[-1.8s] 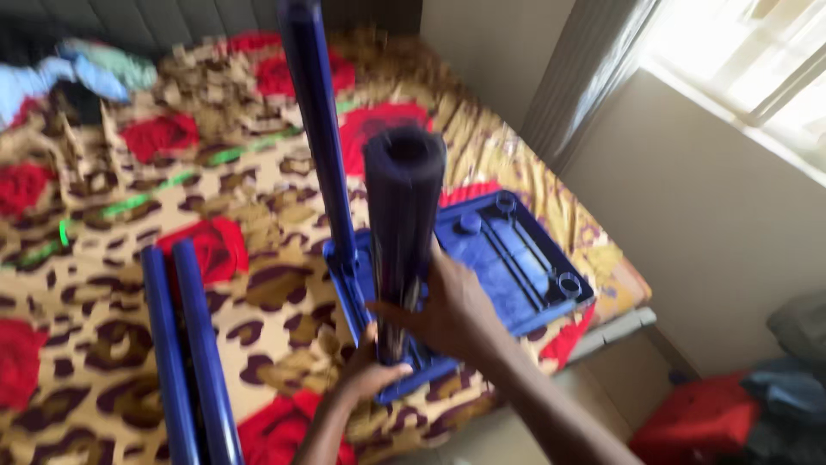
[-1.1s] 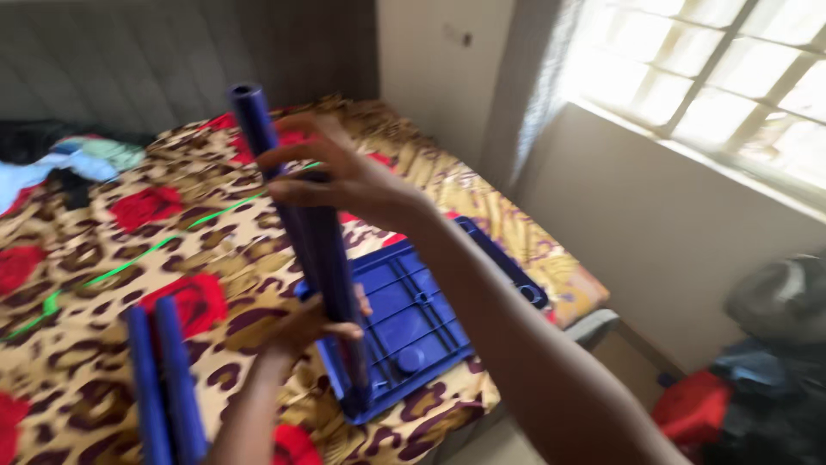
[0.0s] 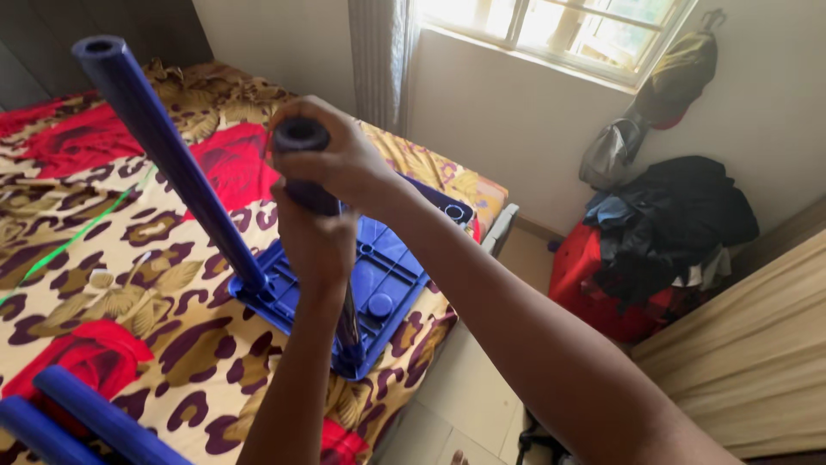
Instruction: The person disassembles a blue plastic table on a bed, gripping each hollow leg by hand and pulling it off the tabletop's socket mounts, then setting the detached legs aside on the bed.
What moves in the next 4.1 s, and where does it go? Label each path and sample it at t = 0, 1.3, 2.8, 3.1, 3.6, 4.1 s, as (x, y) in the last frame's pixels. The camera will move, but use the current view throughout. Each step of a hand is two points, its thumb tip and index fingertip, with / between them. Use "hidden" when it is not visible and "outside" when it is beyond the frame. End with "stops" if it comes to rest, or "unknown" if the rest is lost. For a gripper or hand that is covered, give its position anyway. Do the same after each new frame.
left hand: (358, 194)/(310, 178) (350, 223)/(336, 205) (323, 230)/(294, 198) (341, 237)/(325, 219) (335, 252)/(310, 213) (341, 242)/(332, 217)
right hand: (278, 167)/(279, 129) (295, 197)/(281, 129) (248, 191)/(281, 154) (287, 196)/(261, 116) (254, 184)/(271, 152) (292, 190)/(252, 127)

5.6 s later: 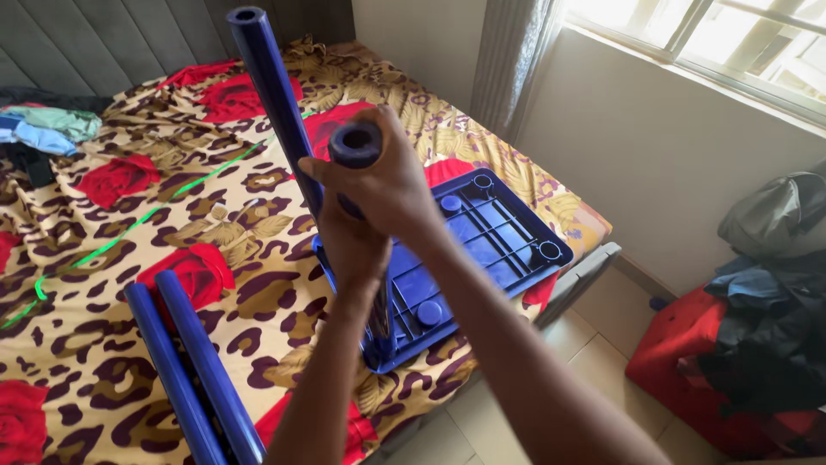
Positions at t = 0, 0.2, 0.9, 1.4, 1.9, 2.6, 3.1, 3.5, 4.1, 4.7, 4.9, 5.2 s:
blue hollow plastic table leg: (174, 375) (174, 375) (174, 375) (159, 394) (157, 360) (565, 165) (596, 76) (565, 48) (559, 62) (543, 51) (530, 58) (521, 62)
left hand: (398, 202)/(366, 175) (392, 210)/(371, 187) (418, 245)/(392, 206) outside/(220, 464) (189, 356)/(209, 361) (597, 39)/(571, 3) (580, 110)/(601, 79) (552, 78)/(566, 53) (542, 111)/(534, 74) (541, 61)/(531, 50) (536, 57)/(526, 40) (525, 41)/(504, 27)
right hand: (314, 171)/(343, 139) (329, 183)/(337, 117) (382, 184)/(423, 148) outside/(290, 429) outside/(279, 462) (632, 255)/(652, 207) outside outside (570, 23)/outside (553, 0)/outside (525, 9)/outside (506, 4)/outside

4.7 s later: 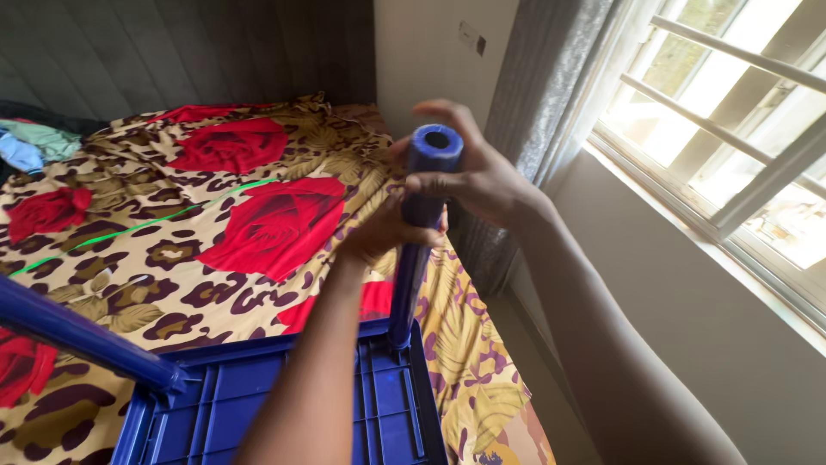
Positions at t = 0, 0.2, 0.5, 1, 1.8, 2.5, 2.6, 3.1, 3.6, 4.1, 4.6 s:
blue hollow plastic table leg: (417, 239) (416, 230) (395, 229) (391, 193) (413, 204) (423, 214) (426, 211) (423, 188) (407, 200) (417, 189) (410, 202)
left hand: (439, 238)/(439, 213) (434, 230)/(437, 196) (430, 200)/(408, 173) (433, 208)/(418, 166) (432, 197)/(412, 169) (426, 215)/(429, 186) (434, 208)/(419, 183) (433, 232)/(430, 210) (404, 185)/(407, 172) (428, 224)/(423, 205) (423, 204)/(408, 192)
right hand: (411, 184)/(415, 126) (406, 169)/(415, 131) (365, 163)/(404, 120) (387, 137)/(411, 113) (381, 143)/(398, 121) (386, 152)/(394, 123) (386, 149)/(403, 123) (415, 160)/(390, 114) (372, 135)/(405, 124) (396, 160)/(373, 111) (362, 122)/(393, 117)

